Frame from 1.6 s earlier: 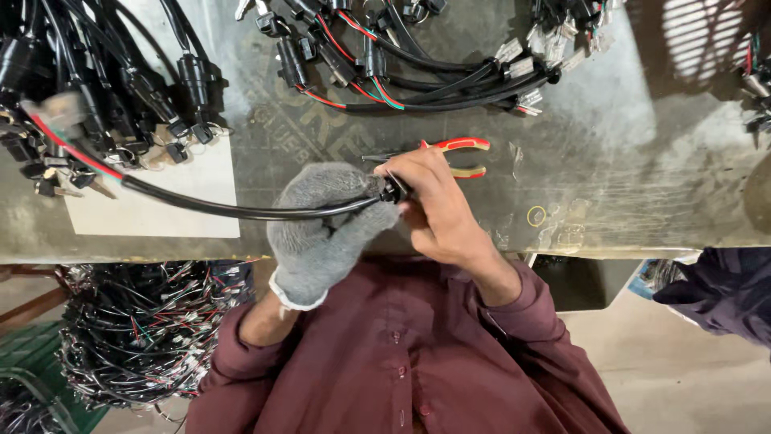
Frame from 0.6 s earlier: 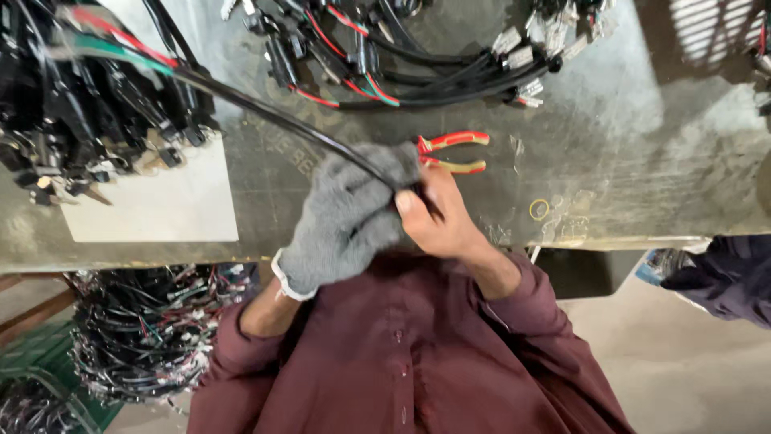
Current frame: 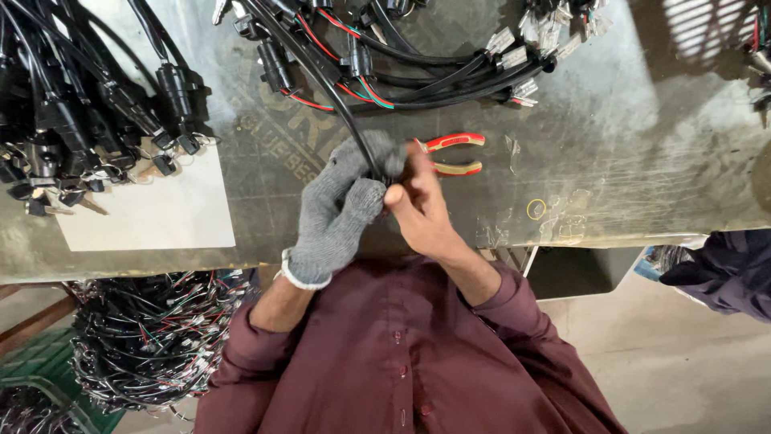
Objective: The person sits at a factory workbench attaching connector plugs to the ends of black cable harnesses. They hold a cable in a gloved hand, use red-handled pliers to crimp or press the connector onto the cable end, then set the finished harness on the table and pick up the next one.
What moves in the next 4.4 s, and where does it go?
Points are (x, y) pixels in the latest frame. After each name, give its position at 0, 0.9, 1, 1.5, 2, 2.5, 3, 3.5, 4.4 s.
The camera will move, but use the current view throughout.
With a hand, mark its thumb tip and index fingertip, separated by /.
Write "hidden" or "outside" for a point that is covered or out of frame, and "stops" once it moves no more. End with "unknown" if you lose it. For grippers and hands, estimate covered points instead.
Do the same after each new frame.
red-handled pliers: (438, 154) (435, 188) (427, 194) (419, 200) (424, 207) (416, 219) (416, 194) (456, 150) (456, 150)
black cable harness with key switch: (337, 102) (440, 135) (443, 137) (416, 124) (443, 129) (480, 213) (435, 131) hidden hidden
black cable harness with key switch: (395, 53) (395, 53) (395, 53) (395, 53) (395, 53) (395, 53) (395, 53) (384, 17) (460, 131)
left hand: (382, 194)/(385, 166) (409, 241)/(386, 170) (408, 246)/(386, 169) (399, 234)/(372, 163) (377, 219)/(371, 172) (402, 286)/(420, 218) (381, 223)/(364, 159) (289, 145)/(224, 79) (375, 198)/(375, 149)
right hand: (389, 186)/(391, 162) (415, 184)/(411, 164) (414, 188)/(410, 165) (409, 209)/(415, 181) (416, 219)/(428, 198) (385, 227)/(411, 213) (416, 187)/(426, 169) (389, 30)/outside (488, 139)/(435, 145)

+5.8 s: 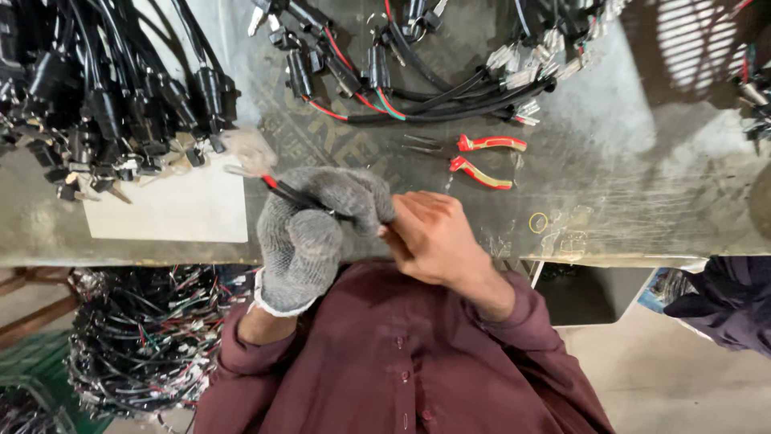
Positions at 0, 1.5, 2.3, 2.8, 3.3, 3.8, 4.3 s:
black cable harness with key switch: (316, 205) (287, 229) (274, 188) (290, 139) (296, 151) (369, 112) (441, 125)
left hand: (300, 219)/(312, 182) (380, 232)/(359, 200) (394, 222)/(373, 180) (401, 206)/(370, 166) (405, 245)/(409, 214) (400, 195)/(409, 172) (390, 200)/(398, 179)
right hand: (373, 229)/(382, 212) (402, 228)/(402, 171) (403, 224)/(394, 185) (405, 206)/(398, 185) (400, 234)/(393, 234) (421, 194)/(416, 174) (457, 181)/(482, 159)

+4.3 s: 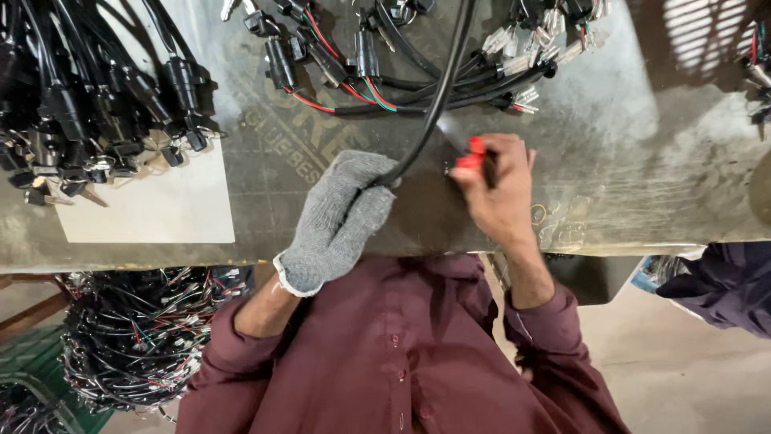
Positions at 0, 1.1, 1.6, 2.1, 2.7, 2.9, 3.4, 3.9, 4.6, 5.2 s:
red-handled pliers: (470, 153) (427, 197) (420, 206) (424, 206) (422, 213) (429, 218) (429, 146) (459, 139) stops
black cable harness with key switch: (434, 115) (454, 149) (428, 134) (440, 128) (472, 191) (468, 183) (132, 130) hidden hidden hidden
black cable harness with key switch: (413, 98) (413, 98) (413, 98) (413, 98) (413, 98) (413, 98) (413, 98) (490, 142) (345, 242) (440, 216)
left hand: (381, 195)/(389, 173) (401, 251)/(395, 164) (399, 238)/(377, 169) (378, 218)/(379, 166) (402, 272)/(417, 201) (399, 258)/(404, 189) (203, 175)/(123, 116) (382, 216)/(371, 143) (386, 203)/(396, 161) (433, 273)/(437, 262)
right hand: (451, 171)/(477, 147) (390, 203)/(418, 185) (404, 213)/(424, 190) (414, 216)/(428, 198) (381, 216)/(409, 202) (397, 221)/(408, 197) (401, 168)/(428, 127) (433, 188)/(437, 190) (358, 282)/(349, 268) (483, 266)/(448, 225)

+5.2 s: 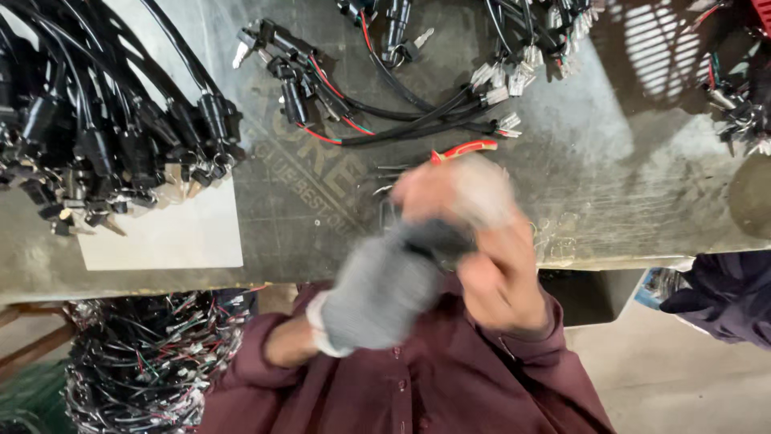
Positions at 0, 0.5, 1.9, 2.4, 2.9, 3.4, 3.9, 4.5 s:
red-handled pliers: (448, 156) (448, 156) (448, 156) (448, 156) (448, 156) (449, 187) (409, 217) (407, 224)
black cable harness with key switch: (434, 235) (395, 229) (296, 147) (316, 234) (369, 136) (378, 147) (429, 166) (393, 166)
left hand: (431, 291)/(435, 280) (395, 248)/(412, 231) (388, 221)/(353, 166) (394, 280)/(397, 253) (388, 205)/(396, 175) (368, 222)/(375, 200) (365, 249)/(361, 209) (390, 258)/(361, 198)
right hand: (469, 276)/(440, 243) (660, 177)/(600, 157) (403, 223)/(395, 208) (397, 266)/(389, 266) (400, 215)/(411, 186) (446, 210)/(445, 178) (383, 217)/(400, 198) (395, 237)/(406, 212)

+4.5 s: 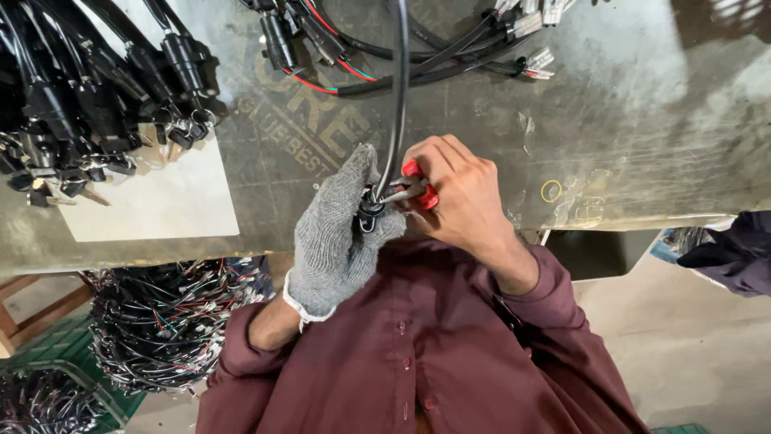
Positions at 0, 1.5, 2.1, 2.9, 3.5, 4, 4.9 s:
red-handled pliers: (417, 187) (416, 184) (434, 119) stops
black cable harness with key switch: (399, 115) (454, 117) hidden hidden hidden hidden hidden
black cable harness with key switch: (379, 83) (379, 83) (383, 74) (379, 103) (375, 332) (321, 209) (357, 119)
left hand: (398, 222)/(362, 155) (387, 209)/(370, 139) (316, 144)/(265, 64) (383, 207)/(376, 157) (388, 227)/(396, 183) (351, 220)/(362, 192) (350, 171)/(381, 152)
right hand: (402, 197)/(414, 169) (400, 181)/(421, 166) (376, 87)/(361, 73) (383, 144)/(413, 86) (394, 324)/(371, 308) (360, 230)/(378, 211) (454, 140)/(430, 113)

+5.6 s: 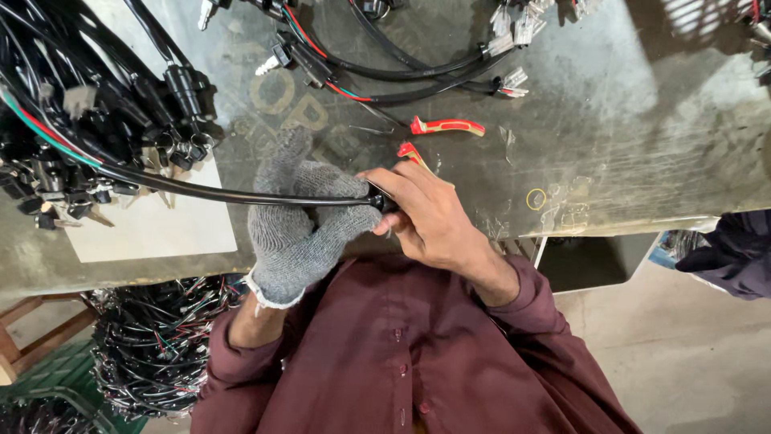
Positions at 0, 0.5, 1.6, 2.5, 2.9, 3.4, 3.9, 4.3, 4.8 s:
red-handled pliers: (416, 136) (416, 136) (416, 136) (411, 192) (413, 181) (415, 195) (416, 203) (422, 211) (410, 141)
black cable harness with key switch: (247, 198) (273, 143) (306, 95) (440, 139) (412, 126) (414, 127) (429, 122) (460, 168) (133, 158)
left hand: (368, 215)/(324, 160) (390, 213)/(379, 181) (333, 174)/(345, 146) (359, 218)/(359, 198) (387, 237)/(365, 161) (405, 227)/(367, 160) (373, 213)/(369, 165) (393, 263)/(406, 193) (203, 179)/(115, 127)
right hand: (385, 212)/(369, 173) (390, 203)/(387, 190) (384, 196)/(424, 138) (380, 185)/(406, 173) (401, 195)/(410, 170) (411, 204)/(417, 175) (400, 215)/(418, 188) (387, 202)/(406, 189) (377, 154)/(399, 105)

